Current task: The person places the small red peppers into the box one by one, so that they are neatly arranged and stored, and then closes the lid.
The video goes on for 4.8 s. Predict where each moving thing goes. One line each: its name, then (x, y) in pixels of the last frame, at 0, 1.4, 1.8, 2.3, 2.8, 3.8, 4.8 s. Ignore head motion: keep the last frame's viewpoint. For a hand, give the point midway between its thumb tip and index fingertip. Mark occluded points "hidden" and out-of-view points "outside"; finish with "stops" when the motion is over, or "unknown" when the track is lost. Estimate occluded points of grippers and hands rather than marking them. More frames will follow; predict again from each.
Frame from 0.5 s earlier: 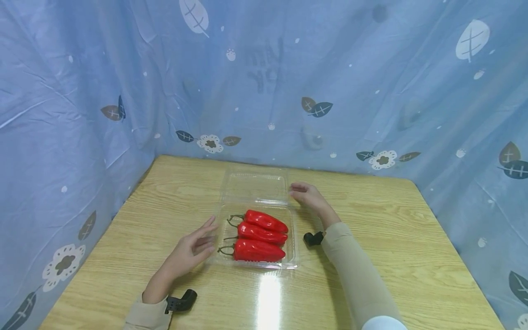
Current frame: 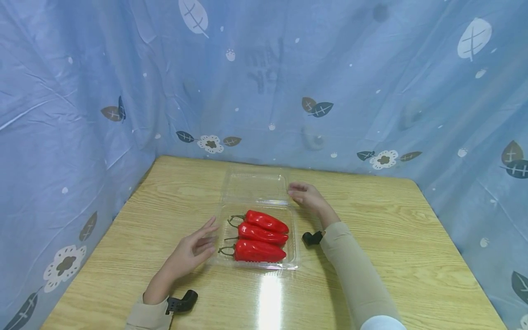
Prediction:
clear plastic clamshell box lid: (256, 186) (260, 174) (260, 171) (260, 170) (260, 172) (258, 192) (253, 228)
right hand: (291, 189) (296, 184) (297, 183) (299, 186) (300, 192) (303, 212) (302, 225)

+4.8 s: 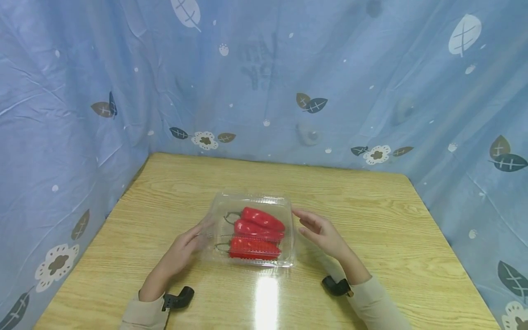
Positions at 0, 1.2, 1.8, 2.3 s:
left hand: (208, 230) (206, 228) (217, 240) (218, 241)
right hand: (297, 221) (290, 239) stops

